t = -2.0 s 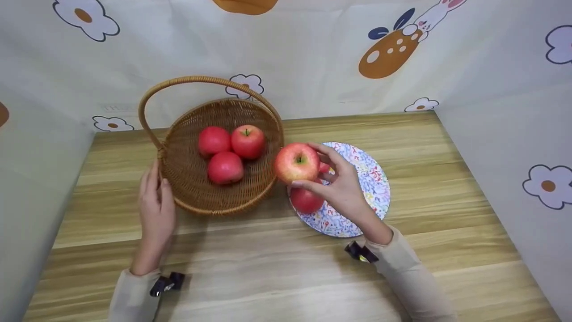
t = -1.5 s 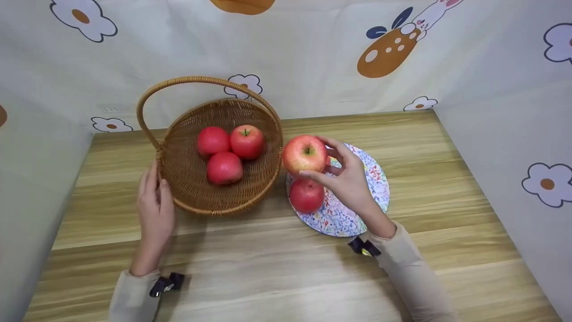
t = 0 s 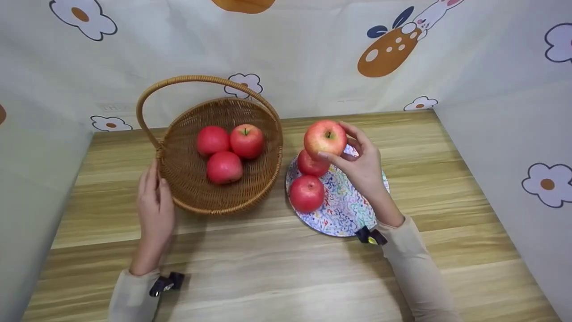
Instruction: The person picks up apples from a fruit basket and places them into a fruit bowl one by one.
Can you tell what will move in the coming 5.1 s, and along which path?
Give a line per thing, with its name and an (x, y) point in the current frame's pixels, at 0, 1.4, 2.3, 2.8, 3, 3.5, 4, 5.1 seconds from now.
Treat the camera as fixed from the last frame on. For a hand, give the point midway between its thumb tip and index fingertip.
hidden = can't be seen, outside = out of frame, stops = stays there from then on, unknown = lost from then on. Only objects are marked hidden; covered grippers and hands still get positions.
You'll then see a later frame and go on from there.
red-yellow apple: (324, 140) (341, 134) (343, 138) (342, 141) (342, 143) (342, 146) stops
right hand: (326, 142) (342, 134) (343, 138) (343, 141) stops

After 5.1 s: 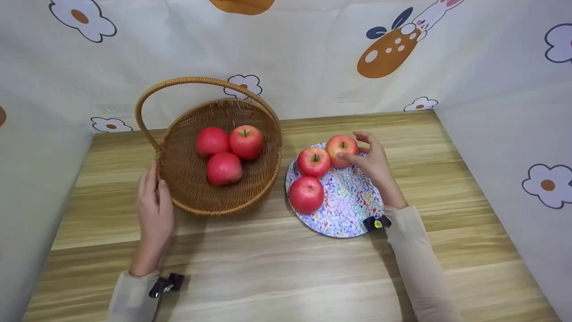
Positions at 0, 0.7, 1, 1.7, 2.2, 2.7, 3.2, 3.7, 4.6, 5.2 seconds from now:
right hand: (344, 146) (347, 142) (346, 141) (338, 141) (331, 144) (317, 149) (303, 151) (281, 157) (247, 152) (240, 145)

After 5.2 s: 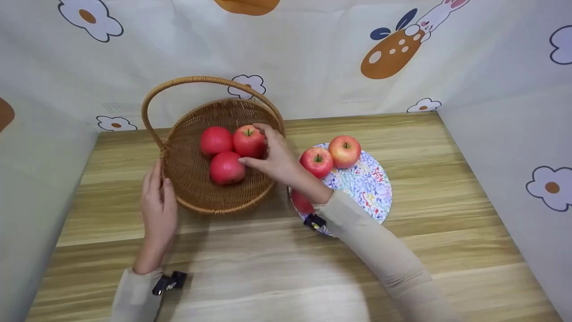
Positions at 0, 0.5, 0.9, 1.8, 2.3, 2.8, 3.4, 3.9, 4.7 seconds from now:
right hand: (243, 144) (241, 135) (240, 133) (242, 136) (241, 138) (240, 135) (236, 134) (234, 136) (235, 141)

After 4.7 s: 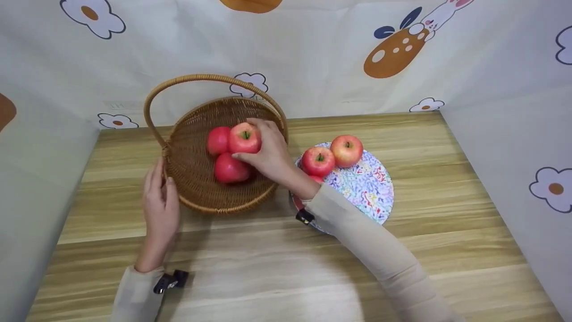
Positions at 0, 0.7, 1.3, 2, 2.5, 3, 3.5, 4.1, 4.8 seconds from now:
red apple with green stem: (245, 140) (247, 146) (247, 153) (253, 157) (258, 162) (262, 167) (264, 174) (273, 176) (286, 178)
right hand: (237, 139) (238, 146) (239, 152) (243, 158) (247, 163) (251, 168) (253, 175) (263, 178) (277, 179)

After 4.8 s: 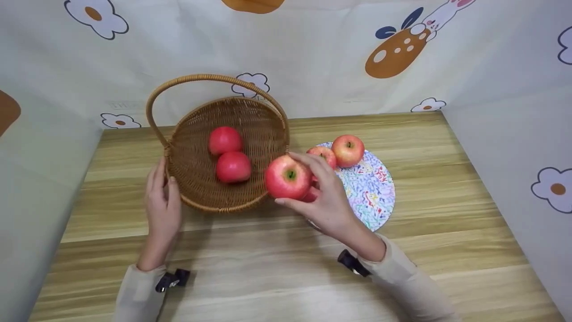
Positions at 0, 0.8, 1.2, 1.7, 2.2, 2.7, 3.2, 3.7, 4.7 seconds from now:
red apple with green stem: (288, 178) (301, 180) (308, 179) (317, 179) (322, 178) (329, 179) (338, 178) (343, 178) (348, 179)
right hand: (278, 178) (292, 181) (300, 179) (308, 179) (315, 178) (322, 179) (332, 179) (337, 179) (344, 180)

